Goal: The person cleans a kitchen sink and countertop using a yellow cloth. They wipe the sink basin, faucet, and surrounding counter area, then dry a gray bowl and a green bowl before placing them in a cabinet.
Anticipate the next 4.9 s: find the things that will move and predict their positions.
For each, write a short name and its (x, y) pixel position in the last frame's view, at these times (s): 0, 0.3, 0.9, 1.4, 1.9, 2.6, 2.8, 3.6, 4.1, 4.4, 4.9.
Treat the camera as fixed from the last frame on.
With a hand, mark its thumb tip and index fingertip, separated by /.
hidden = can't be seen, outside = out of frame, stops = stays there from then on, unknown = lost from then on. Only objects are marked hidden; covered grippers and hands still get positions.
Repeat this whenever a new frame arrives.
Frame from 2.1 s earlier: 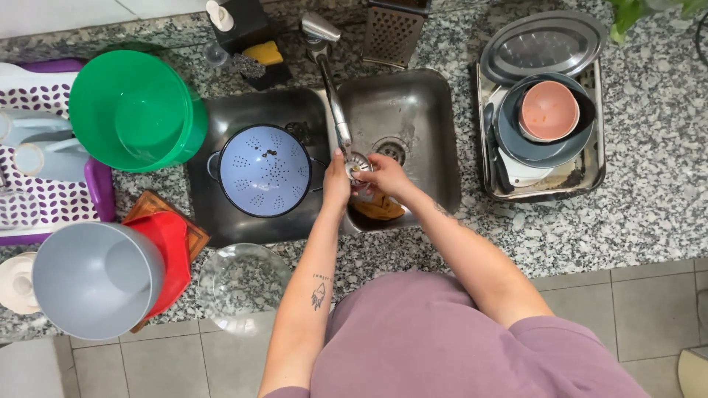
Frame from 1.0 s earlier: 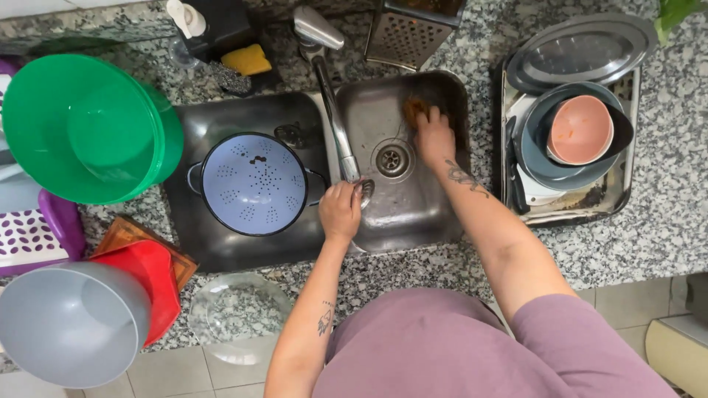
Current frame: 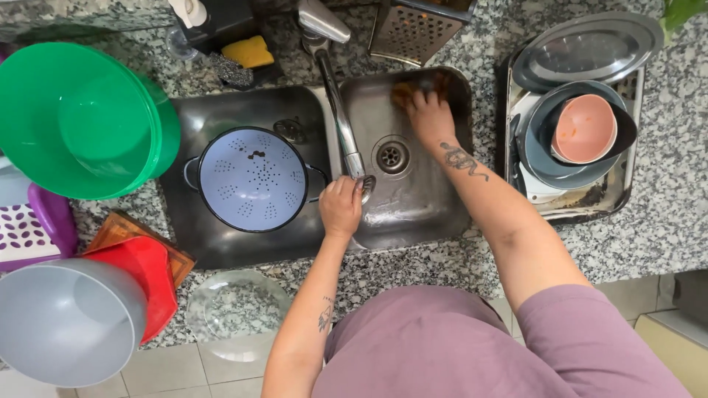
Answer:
yellow-orange cloth: (418, 91) (423, 164) (383, 163) (373, 131) (411, 132) (419, 198) (417, 175) (399, 155) (400, 172) (409, 156) (400, 157)
round metal drain strainer: (364, 188) (363, 188) (363, 188) (364, 191) (364, 188) (410, 173) (382, 178) (371, 199) stops
chrome faucet spout: (340, 115) (340, 115) (340, 115) (340, 115) (340, 115) (376, 104) stops
left hand: (360, 184)/(355, 191) (360, 185)/(355, 188) (359, 186)/(355, 188) (358, 188)/(353, 188) (360, 185)/(355, 183) (406, 177)/(402, 170) (378, 175)/(376, 169) (367, 199)/(372, 188) stops
right hand: (417, 114)/(410, 103) (423, 180)/(415, 161) (392, 173)/(384, 158) (364, 155)/(353, 140) (420, 148)/(411, 139) (425, 207)/(420, 200) (421, 188)/(421, 174) (402, 171)/(395, 162) (400, 173)/(395, 167) (399, 167)/(399, 167) (400, 158)/(391, 157)

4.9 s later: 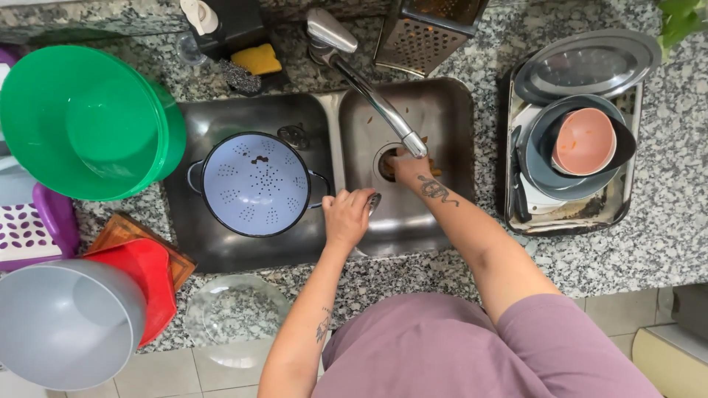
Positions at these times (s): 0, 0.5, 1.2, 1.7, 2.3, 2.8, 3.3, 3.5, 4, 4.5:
yellow-orange cloth: (400, 165) (397, 166) (397, 167) (425, 101) (392, 164) (358, 157) (432, 121) (436, 122) (415, 180) (393, 241)
round metal drain strainer: (372, 203) (373, 203) (371, 204) (371, 203) (369, 202) (372, 204) (372, 202) (371, 204) (371, 205) (406, 164)
left hand: (367, 203)/(372, 192) (368, 203)/(373, 192) (367, 204)/(372, 193) (366, 203)/(371, 193) (365, 204)/(370, 193) (368, 204)/(372, 195) (368, 201)/(373, 192) (367, 203)/(372, 194) (367, 203)/(372, 194) (397, 161)/(393, 148)
right hand: (400, 165)/(392, 164) (406, 169)/(400, 169) (404, 169)/(407, 172) (419, 133)/(426, 110) (384, 158)/(382, 152) (367, 161)/(357, 152) (415, 141)/(415, 131) (433, 151)/(430, 143) (402, 239)/(413, 240) (380, 222)/(380, 222)

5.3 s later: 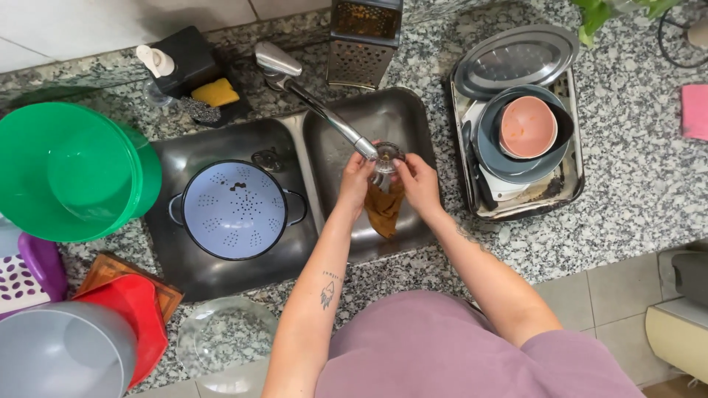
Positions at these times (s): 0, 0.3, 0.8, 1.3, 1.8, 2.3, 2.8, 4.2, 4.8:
yellow-orange cloth: (384, 208) (384, 208) (346, 210) (379, 200) (392, 216) (392, 216) (392, 216) (388, 219) (378, 198)
round metal drain strainer: (386, 158) (390, 147) (345, 153) (347, 159) (380, 139) (389, 142) (385, 140) (366, 170) (370, 177)
left hand: (375, 160)/(373, 143) (381, 162)/(371, 137) (329, 159)/(325, 147) (330, 166)/(328, 155) (354, 176)/(356, 167) (366, 160)/(367, 159) (385, 180)/(378, 167) (384, 237)/(375, 217) (340, 137)/(357, 133)
right hand: (396, 161)/(394, 161) (397, 154)/(398, 156) (350, 230)/(345, 212) (385, 221)/(377, 204) (394, 141)/(397, 139) (397, 136)/(399, 137) (396, 141)/(395, 141) (382, 172)/(384, 162) (356, 123)/(348, 134)

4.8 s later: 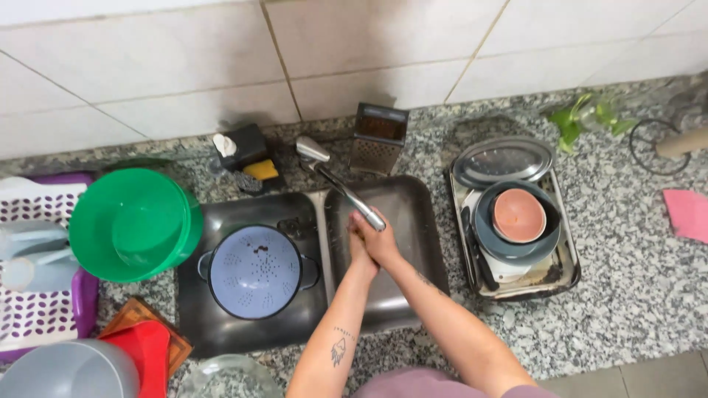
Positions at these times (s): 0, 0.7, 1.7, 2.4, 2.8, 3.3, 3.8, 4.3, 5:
yellow-orange cloth: (383, 271) (369, 239) (376, 248) (381, 237) (385, 241) (378, 239) (375, 245) (384, 246) (397, 252)
left hand: (353, 215)/(368, 213) (360, 221)/(367, 233) (356, 226)/(350, 215) (381, 244)/(377, 241) (355, 234)/(356, 233) (377, 241)/(375, 235) (363, 229)/(361, 227) (270, 234)/(270, 233) (401, 262)/(391, 249)
right hand: (366, 204)/(360, 213) (373, 197)/(368, 209) (394, 237)/(392, 227) (385, 235)/(387, 222) (414, 226)/(415, 218) (381, 236)/(380, 238) (394, 229)/(392, 229) (498, 213)/(489, 218) (402, 224)/(400, 229)

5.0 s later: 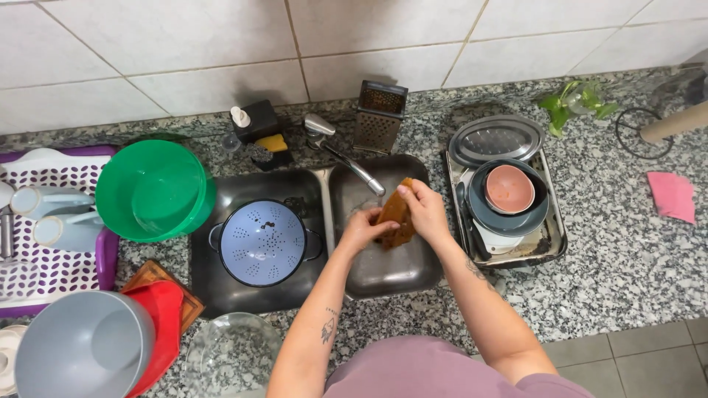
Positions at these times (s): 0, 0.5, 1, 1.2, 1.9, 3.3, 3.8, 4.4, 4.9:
yellow-orange cloth: (397, 214) (406, 193) (395, 223) (400, 215) (378, 221) (389, 215) (407, 185) (370, 205) (386, 223)
left hand: (400, 225)/(391, 216) (409, 226)/(403, 196) (389, 209)/(383, 204) (400, 229)/(394, 218) (380, 212)/(376, 202) (384, 202)/(379, 202) (398, 213)/(381, 186) (367, 196)/(359, 183) (367, 249)/(376, 233)
right hand: (402, 187)/(400, 193) (399, 173)/(396, 172) (393, 223)/(398, 216) (404, 196)/(411, 198) (371, 211)/(369, 208) (377, 223)/(401, 187) (417, 182)/(431, 172) (368, 222)/(369, 213) (371, 223)/(372, 220)

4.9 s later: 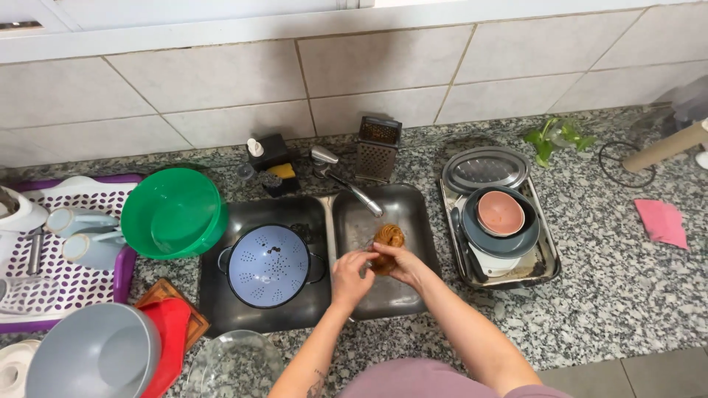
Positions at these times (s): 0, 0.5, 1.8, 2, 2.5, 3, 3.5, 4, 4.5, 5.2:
yellow-orange cloth: (386, 245) (382, 266) hidden hidden hidden (381, 257) (377, 230) (373, 229) (397, 225) (385, 239)
left hand: (368, 271)/(377, 255) (376, 250)/(376, 252) (381, 261)/(400, 267) (387, 261)/(380, 269) (375, 240)/(376, 242) (379, 261)/(376, 260) (377, 233)/(368, 221) (359, 207)/(364, 204) (385, 224)/(377, 221) (387, 221)/(379, 215)
right hand: (372, 245)/(373, 243) (382, 284)/(380, 277) (384, 302)/(396, 286) (361, 309)/(390, 298) (374, 262)/(382, 259) (379, 263)/(387, 262) (393, 232)/(390, 218) (375, 217)/(376, 216) (422, 198)/(417, 204) (394, 212)/(392, 216)

